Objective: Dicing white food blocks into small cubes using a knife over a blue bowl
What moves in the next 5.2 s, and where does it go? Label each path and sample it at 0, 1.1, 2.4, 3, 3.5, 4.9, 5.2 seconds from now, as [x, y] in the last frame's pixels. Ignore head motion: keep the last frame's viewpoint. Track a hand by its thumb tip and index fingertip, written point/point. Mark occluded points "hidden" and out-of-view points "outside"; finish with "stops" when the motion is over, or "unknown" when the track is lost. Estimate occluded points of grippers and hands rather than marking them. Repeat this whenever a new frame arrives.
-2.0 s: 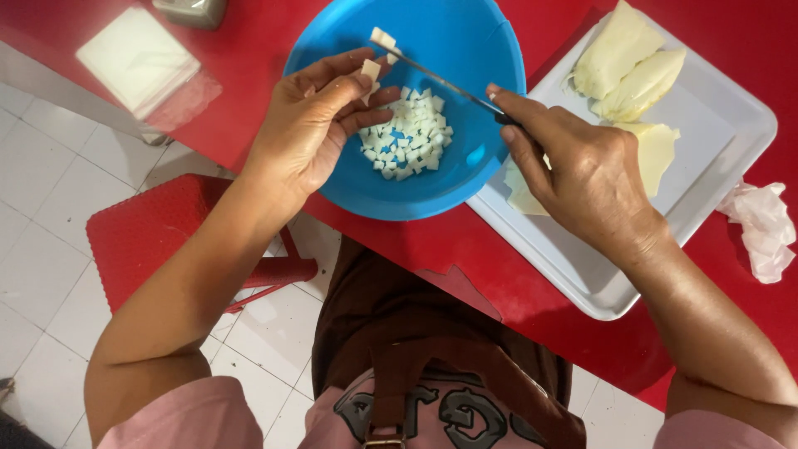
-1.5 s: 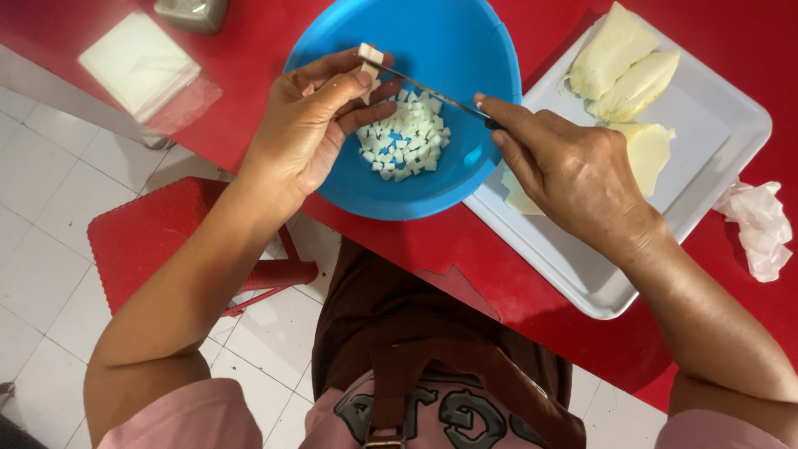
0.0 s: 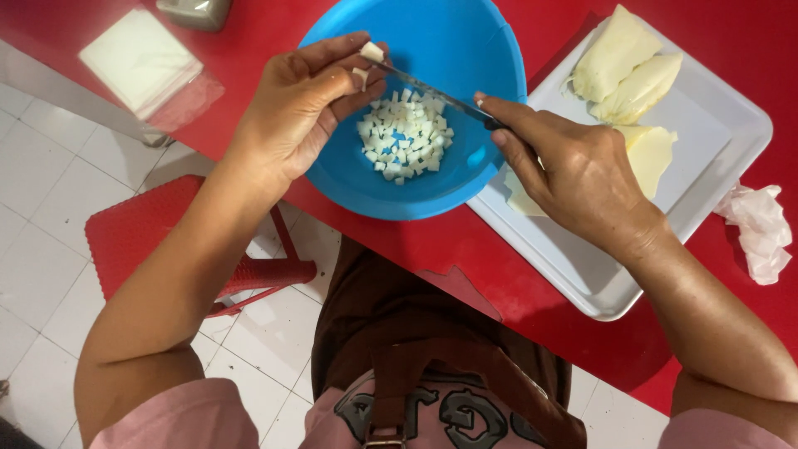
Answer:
black-handled kitchen knife: [459, 105] [450, 109] [674, 137] [704, 145] [721, 140] [539, 133] [476, 120]
pale wedge-shaped food slice: hidden hidden [580, 150] [580, 150] [590, 160] [494, 92] [423, 81]
left hand: [365, 76]/[370, 39] [363, 73]/[368, 30] [580, 209]/[572, 160] [566, 136]/[590, 124] [584, 176]/[589, 153] [496, 112]/[509, 65] [420, 82]/[439, 52]
right hand: [498, 143]/[486, 99] [491, 143]/[476, 99] [694, 174]/[673, 149] [719, 185]/[688, 164] [734, 179]/[705, 158] [586, 179]/[580, 147] [519, 170]/[508, 126]

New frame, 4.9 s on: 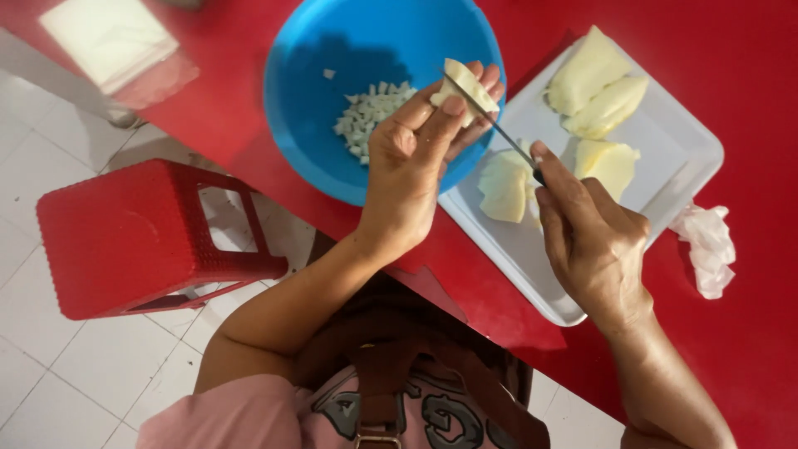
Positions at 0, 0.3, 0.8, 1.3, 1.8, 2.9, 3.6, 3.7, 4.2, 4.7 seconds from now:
black-handled kitchen knife: [506, 137] [446, 119] [443, 114] [449, 124] [457, 132] [457, 134] [460, 125] [458, 127] [498, 76] [418, 73]
pale wedge-shaped food slice: [464, 92] [397, 76] [378, 100] [398, 83] [405, 91] [399, 100] [403, 85] [398, 81] [404, 103] [405, 111]
left hand: [463, 110]/[480, 68] [391, 75]/[415, 49] [364, 57]/[395, 59] [383, 93]/[404, 64] [388, 114]/[430, 54] [348, 95]/[415, 59] [411, 100]/[421, 58] [414, 92]/[429, 52] [397, 78]/[413, 77] [376, 63]/[437, 67]
right hand: [548, 185]/[543, 153] [485, 171]/[476, 127] [478, 163]/[472, 120] [491, 174]/[481, 131] [503, 182]/[493, 138] [505, 181]/[488, 136] [500, 172]/[490, 130] [498, 174]/[488, 135] [513, 133]/[518, 96] [418, 147]/[442, 116]

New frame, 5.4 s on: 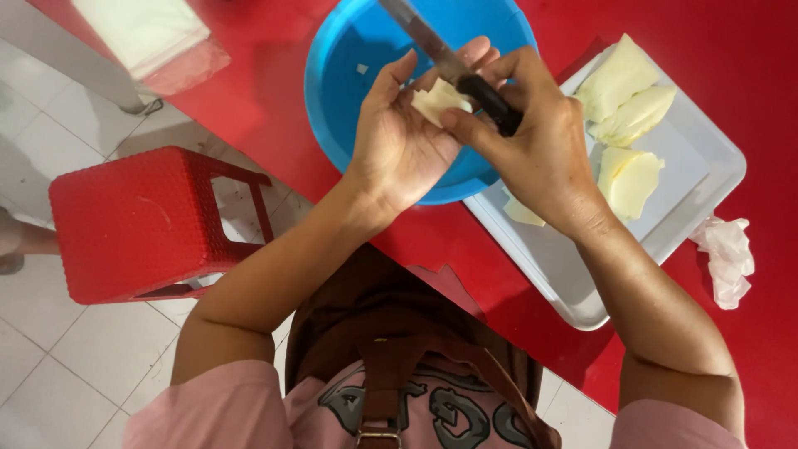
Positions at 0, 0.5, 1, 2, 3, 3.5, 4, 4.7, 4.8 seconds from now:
black-handled kitchen knife: [443, 57] [440, 57] [460, 45] [436, 51] [473, 42] [477, 35] [476, 65] [469, 79] [462, 81]
pale wedge-shaped food slice: [439, 102] [443, 102] [462, 93] [440, 96] [436, 103] [460, 84] [445, 108] [446, 137] [443, 137]
left hand: [414, 56]/[477, 46] [426, 56]/[474, 54] [419, 29]/[487, 29] [404, 60]/[460, 61] [432, 70]/[455, 50] [435, 81]/[452, 106] [424, 80]/[453, 95] [453, 126]/[473, 128] [431, 127]/[462, 120]
right hand: [447, 116]/[487, 94] [449, 113]/[470, 56] [443, 111]/[473, 111] [419, 106]/[471, 96] [457, 105]/[473, 97] [448, 95]/[485, 77] [474, 120]/[484, 95] [465, 148]/[466, 110] [463, 153]/[463, 121]

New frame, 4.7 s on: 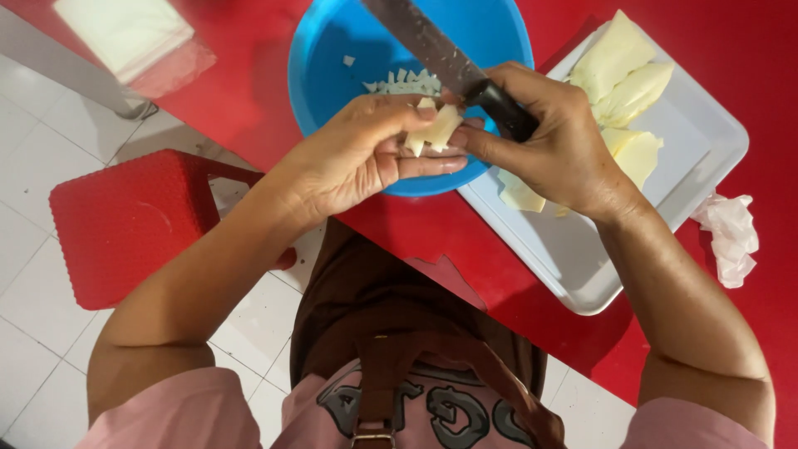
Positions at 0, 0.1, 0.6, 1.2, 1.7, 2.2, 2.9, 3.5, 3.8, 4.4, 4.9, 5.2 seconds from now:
black-handled kitchen knife: [453, 66] [446, 69] [439, 62] [426, 76] [460, 53] [458, 59] [466, 40] [473, 83] [452, 99] [458, 104] [453, 104] [462, 96]
pale wedge-shaped food slice: [433, 127] [429, 127] [428, 111] [432, 122] [443, 117] [447, 122] [436, 100] [402, 80] [395, 91] [399, 79] [395, 75] [388, 76]
left hand: [438, 115]/[460, 117] [416, 117]/[448, 108] [440, 130]/[457, 99] [424, 116]/[459, 101] [430, 102]/[452, 89] [453, 150]/[464, 69] [427, 116]/[456, 90] [394, 74]/[413, 62] [400, 81]/[410, 80] [398, 69]/[417, 58] [395, 73]/[412, 56] [390, 80]/[403, 66]
right hand: [452, 137]/[451, 98] [451, 143]/[449, 110] [446, 123]/[450, 104] [445, 135]/[451, 110] [465, 134]/[469, 109] [456, 138]/[466, 99] [487, 63]/[482, 67] [521, 133]/[514, 94] [508, 133]/[488, 107] [508, 147]/[496, 112] [497, 147]/[489, 114] [502, 147]/[500, 104]

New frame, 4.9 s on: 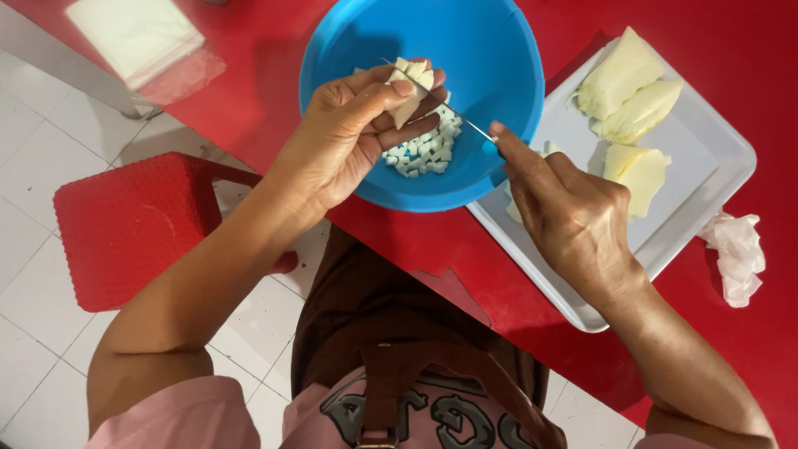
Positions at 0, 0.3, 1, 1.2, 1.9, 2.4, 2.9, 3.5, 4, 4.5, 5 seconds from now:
black-handled kitchen knife: [466, 121] [476, 113] [468, 128] [469, 124] [476, 134] [472, 135] [474, 135] [488, 131] [620, 135] [675, 138] [737, 142]
pale wedge-shaped food slice: [410, 92] [402, 93] [403, 85] [405, 81] [407, 81] [408, 81] [407, 76] [405, 56] hidden hidden hidden
pale oblong food slice: hidden hidden hidden hidden hidden hidden hidden hidden [588, 166] [607, 158] [625, 151]
left hand: [410, 91]/[428, 73] [405, 97]/[418, 83] [408, 96]/[423, 67] [402, 86]/[422, 58] [403, 90]/[410, 59] [404, 90]/[413, 57] [401, 77]/[403, 46] [415, 85]/[421, 32] [454, 116]/[476, 81] [576, 180]/[565, 151] [549, 162]/[533, 149]
right hand: [509, 164]/[502, 132] [515, 164]/[514, 123] [503, 178]/[499, 131] [509, 176]/[503, 130] [515, 183]/[510, 141] [512, 188]/[506, 141] [515, 185]/[510, 142] [532, 175]/[514, 138] [640, 162]/[631, 129] [781, 173]/[744, 167] outside/[783, 157]

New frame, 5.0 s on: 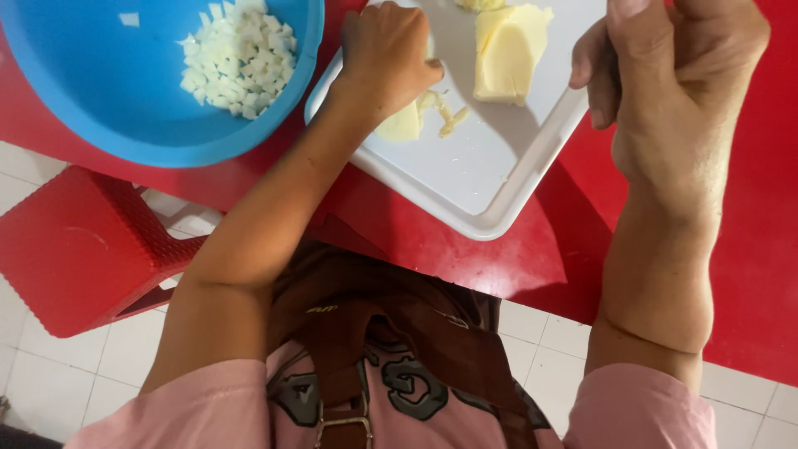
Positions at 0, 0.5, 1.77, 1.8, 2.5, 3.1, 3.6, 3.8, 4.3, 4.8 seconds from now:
black-handled kitchen knife: outside outside [230, 29] [231, 30] [207, 32] [211, 33] [236, 68] [240, 73] [236, 55] [245, 73]
pale oblong food slice: [419, 24] [442, 6] outside outside outside outside [82, 63] [81, 66] [82, 70] [86, 70]
left hand: [430, 62]/[407, 52] outside/[429, 16] outside outside outside outside [97, 49]/[143, 22] [96, 49]/[135, 43] [93, 54]/[149, 37] [94, 62]/[148, 45]
right hand: outside outside [310, 80]/[258, 29] [311, 80]/[258, 28] [277, 96]/[247, 36] [281, 99]/[252, 36] [310, 104]/[265, 60] [317, 101]/[265, 63] [306, 98]/[264, 45] [311, 102]/[261, 61]

